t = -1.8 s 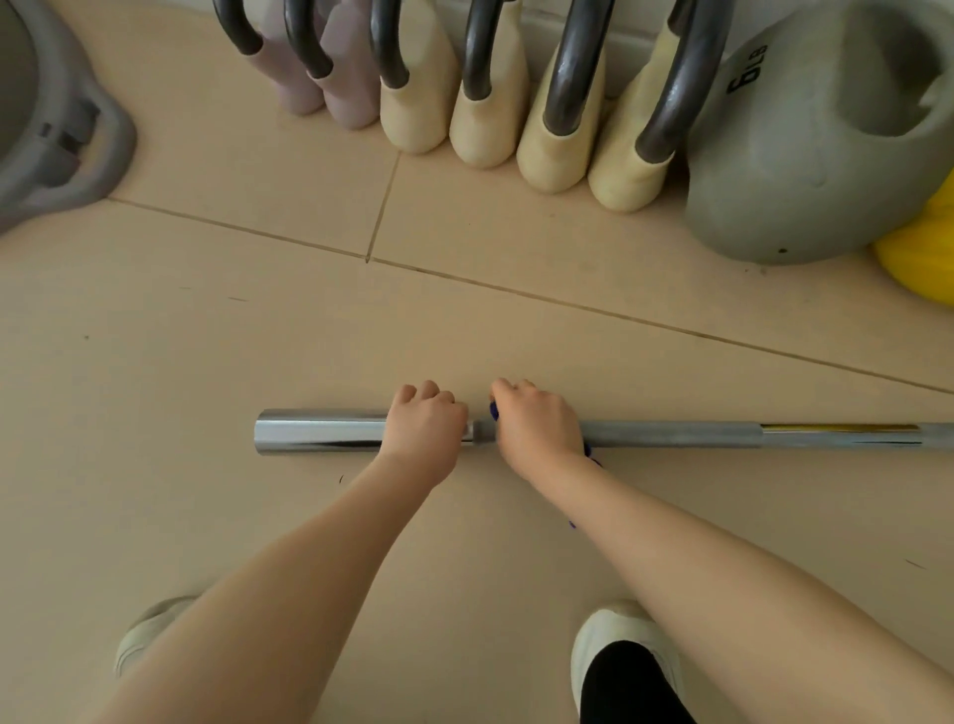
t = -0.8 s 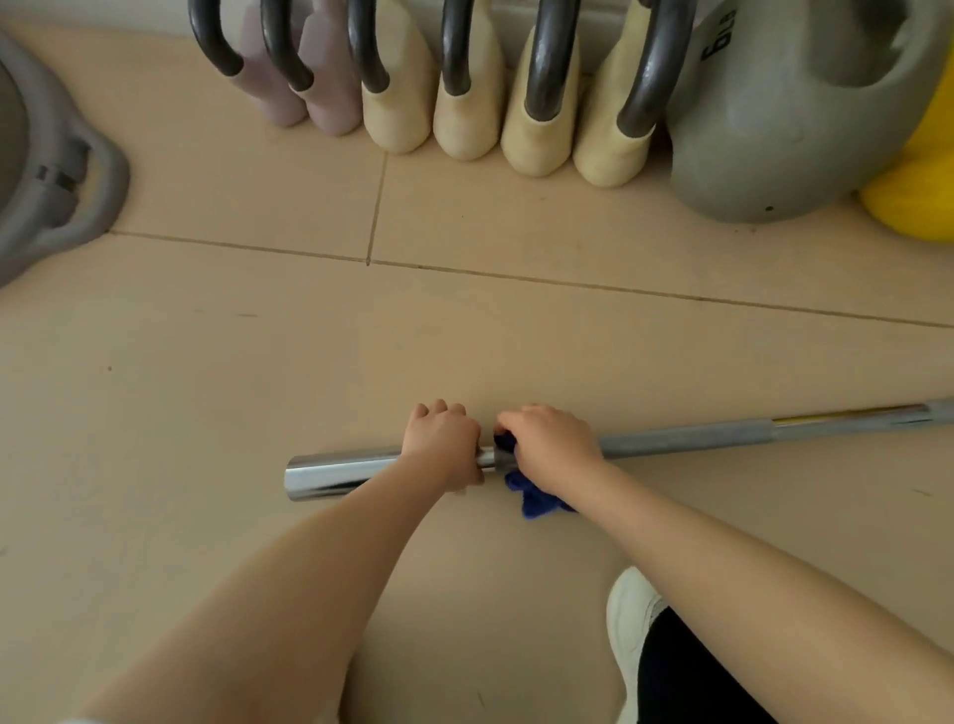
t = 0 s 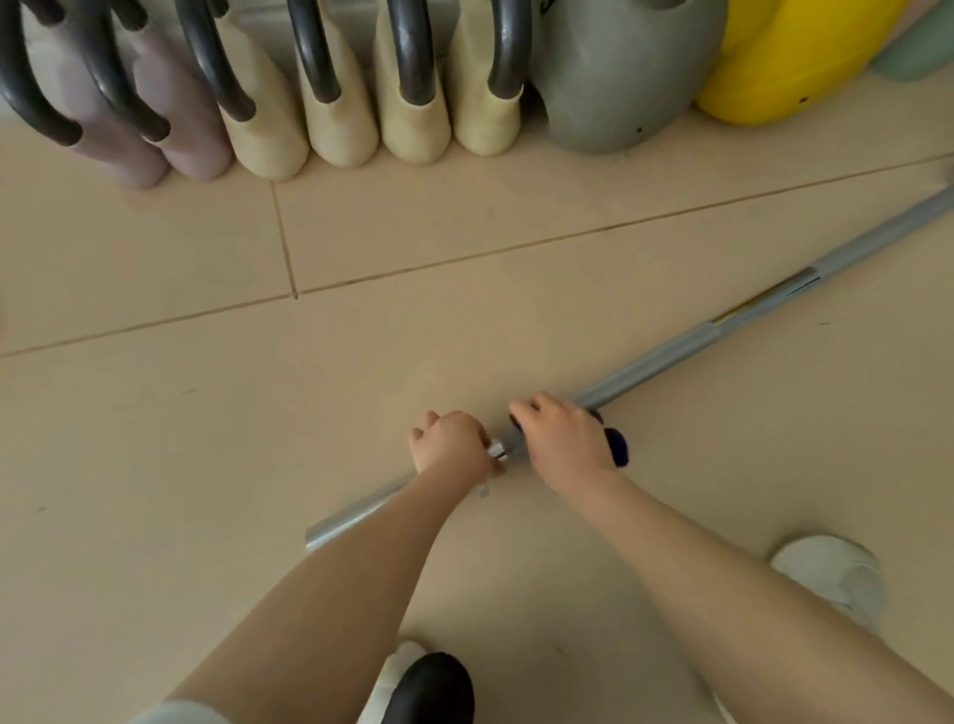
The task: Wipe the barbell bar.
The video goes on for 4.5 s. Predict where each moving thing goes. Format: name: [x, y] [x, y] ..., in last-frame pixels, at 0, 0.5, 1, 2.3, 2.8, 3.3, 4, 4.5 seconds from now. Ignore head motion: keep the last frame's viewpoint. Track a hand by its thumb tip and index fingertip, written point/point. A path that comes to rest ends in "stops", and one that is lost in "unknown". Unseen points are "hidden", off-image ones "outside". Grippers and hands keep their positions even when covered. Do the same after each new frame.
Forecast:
steel barbell bar: [766, 300] [778, 310] [795, 323] [803, 333] [797, 322] [778, 298] [757, 268] [753, 262]
dark blue towel: [608, 440] [589, 450] [551, 485] [661, 403] [671, 384] [622, 349] [506, 363] [539, 341]
left hand: [493, 454]/[482, 444] [488, 458]/[484, 440] [493, 463]/[487, 452] [530, 494]/[534, 461] [514, 493]/[525, 457] [496, 460]/[507, 429] [466, 402]/[466, 372] [456, 427]/[454, 372]
right hand: [550, 459]/[533, 442] [511, 420]/[503, 415] [535, 440]/[518, 433] [672, 360]/[651, 356] [690, 346]/[677, 340] [640, 364]/[629, 355] [521, 391]/[499, 381] [546, 370]/[526, 367]

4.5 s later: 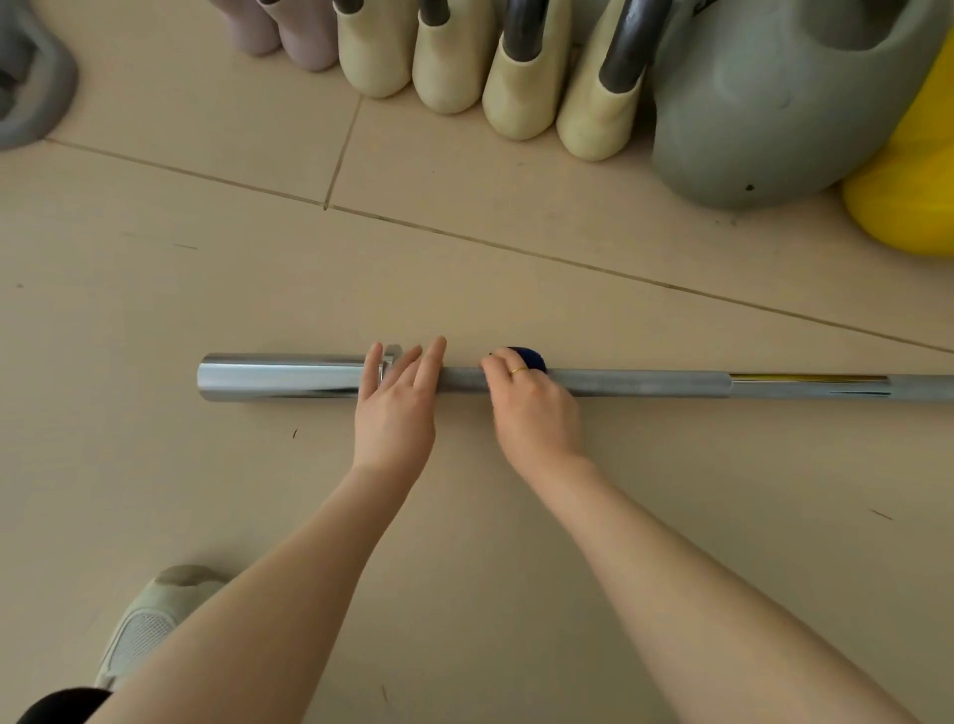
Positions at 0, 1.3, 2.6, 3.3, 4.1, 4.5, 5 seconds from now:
steel barbell bar: [809, 385] [842, 399] [838, 396] [802, 406] [790, 402] [814, 385] [824, 383]
dark blue towel: [525, 358] [714, 442] [914, 399] [899, 394] [914, 392] [910, 390] [915, 378]
left hand: [400, 402]/[425, 347] [640, 401]/[657, 344] [783, 395]/[802, 368] [804, 451]/[824, 428] [829, 396]/[815, 382] [879, 394]/[893, 348] [878, 437]/[897, 371]
right hand: [514, 390]/[501, 379] [755, 405]/[736, 366] [894, 404]/[901, 389] [912, 417]/[881, 383] [907, 427]/[910, 409] [902, 403]/[885, 371] [929, 384]/[907, 370]

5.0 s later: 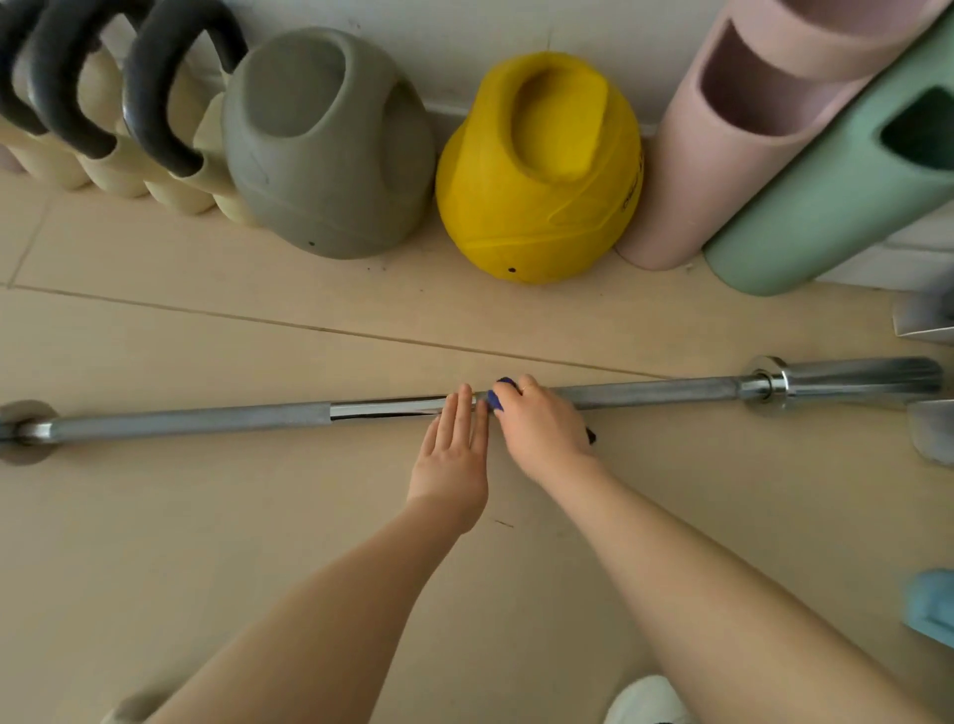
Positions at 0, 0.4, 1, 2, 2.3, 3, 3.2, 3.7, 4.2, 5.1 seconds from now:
steel barbell bar: [408, 406] [416, 388] [414, 373] [404, 370] [401, 372] [404, 390] [406, 385] [417, 382] [413, 410] [412, 450]
dark blue towel: [499, 394] [634, 401] [658, 354] [523, 385] [557, 396] [601, 398] [596, 386] [642, 387] [634, 417] [660, 435]
left hand: [464, 451]/[476, 389] [464, 435]/[474, 366] [515, 425]/[531, 358] [455, 389]/[459, 338] [441, 397]/[462, 340] [446, 419]/[459, 356] [464, 410]/[458, 351] [501, 386]/[517, 355] [516, 403]/[513, 367] [501, 440]/[505, 400]
right hand: [500, 399]/[502, 387] [596, 395]/[596, 381] [664, 375]/[659, 361] [523, 357]/[528, 352] [477, 363]/[475, 357] [627, 346]/[631, 344] [583, 388]/[590, 380] [628, 377]/[635, 372] [645, 380]/[652, 386] [695, 393]/[696, 397]

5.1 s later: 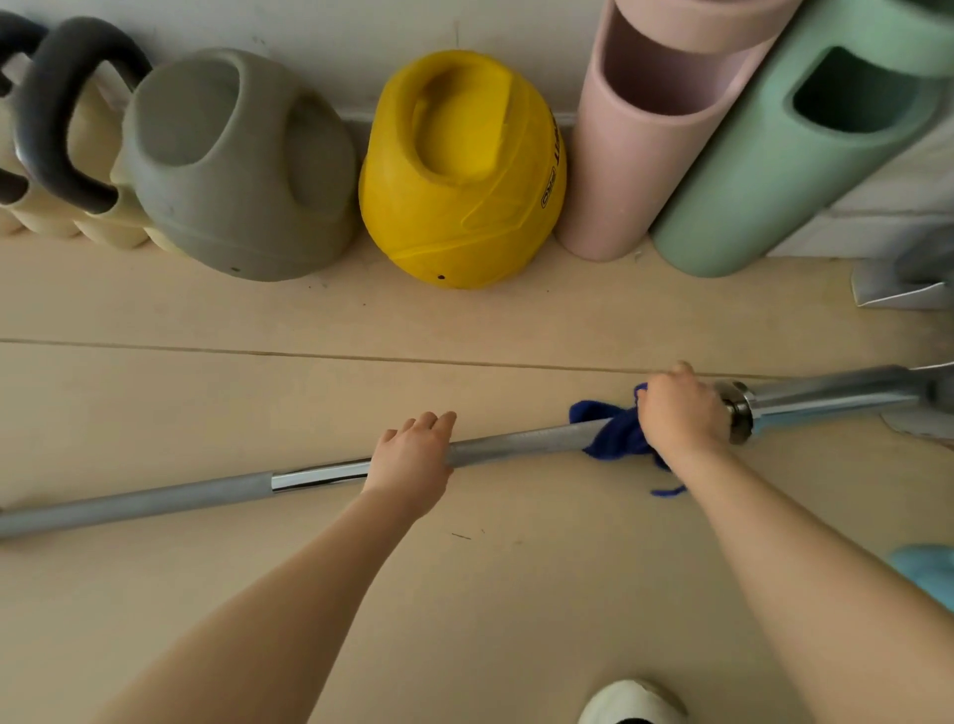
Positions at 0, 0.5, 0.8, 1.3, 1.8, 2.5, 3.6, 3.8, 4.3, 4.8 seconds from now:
steel barbell bar: [352, 470] [349, 476] [345, 475] [345, 475] [349, 476] [345, 475] [348, 451] stops
dark blue towel: [616, 430] [568, 444] [535, 462] [522, 427] [542, 436] [495, 473] [507, 427] [494, 416] [567, 415] [599, 414]
left hand: [451, 450]/[453, 408] [417, 462]/[420, 453] [478, 490]/[466, 411] [437, 427]/[449, 447] [396, 498]/[396, 477] [388, 504]/[394, 490] [383, 449]/[399, 432] [383, 455]/[400, 437] [421, 441]/[426, 410] [430, 490]/[458, 458]
right hand: [646, 384]/[650, 387] [589, 396]/[594, 400] [526, 376]/[511, 394] [542, 380]/[594, 344] [464, 440]/[450, 428] [426, 439]/[429, 432] [506, 440]/[512, 406] [508, 450]/[508, 434] [564, 377]/[577, 369] [597, 385]/[598, 384]

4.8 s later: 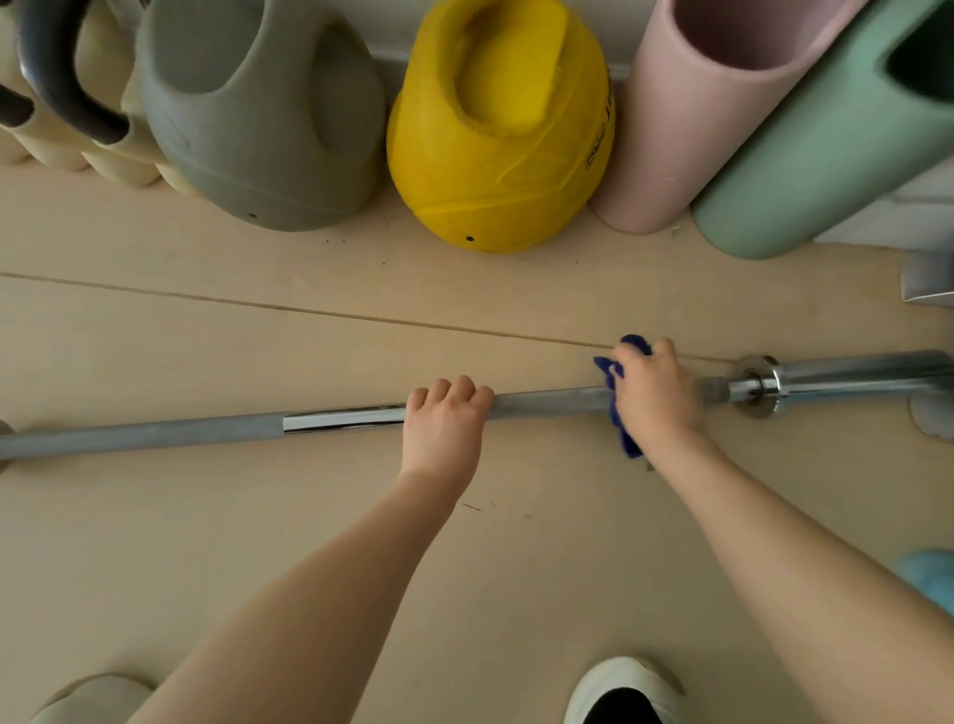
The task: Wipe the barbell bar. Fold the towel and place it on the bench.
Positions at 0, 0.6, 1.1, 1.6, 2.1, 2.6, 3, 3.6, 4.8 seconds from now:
steel barbell bar: [362, 417] [367, 408] [363, 404] [360, 411] [358, 400] [365, 376] [363, 375] [361, 383] [361, 383]
dark blue towel: [620, 396] [585, 387] [530, 391] [410, 390] [679, 405] [583, 389] [689, 389] [724, 501] outside
left hand: [442, 460]/[472, 430] [450, 404]/[476, 377] [461, 392]/[470, 370] [388, 399]/[399, 379] [427, 387]/[448, 356] [473, 370]/[494, 352] [460, 379]/[486, 366] [734, 460]/[737, 430] outside
right hand: [622, 366]/[621, 364] [595, 408]/[584, 391] [529, 378]/[533, 363] [415, 432]/[403, 390] [676, 412]/[688, 399] [586, 395]/[585, 374] [700, 375]/[701, 339] [769, 425]/[732, 391] outside

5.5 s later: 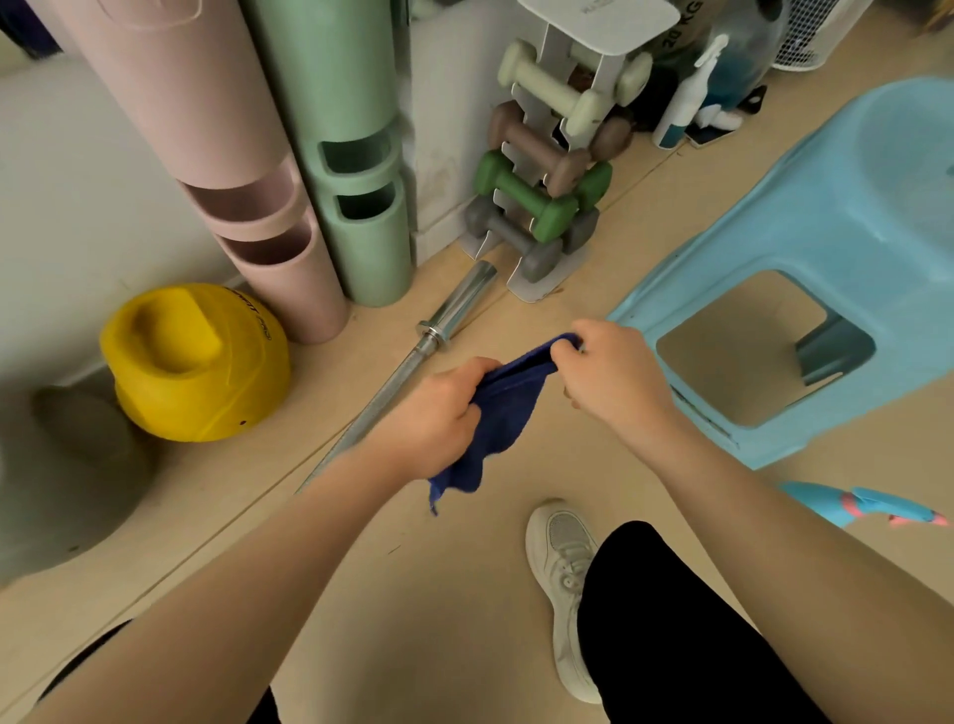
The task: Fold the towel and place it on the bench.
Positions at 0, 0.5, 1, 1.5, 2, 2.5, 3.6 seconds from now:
dark blue towel: [499, 411] [525, 367] [545, 423] [530, 395] [542, 401] [571, 391] [806, 251]
left hand: [464, 398]/[506, 358] [476, 344]/[502, 340] [510, 362]/[538, 375] [505, 402]/[520, 378] [499, 387]/[482, 362] [525, 368]/[536, 394] [749, 228]/[760, 221]
right hand: [567, 340]/[560, 354] [594, 367]/[581, 341] [606, 303]/[583, 326] [586, 364]/[572, 358] [588, 402]/[581, 365] [632, 369]/[609, 364] [869, 235]/[863, 223]

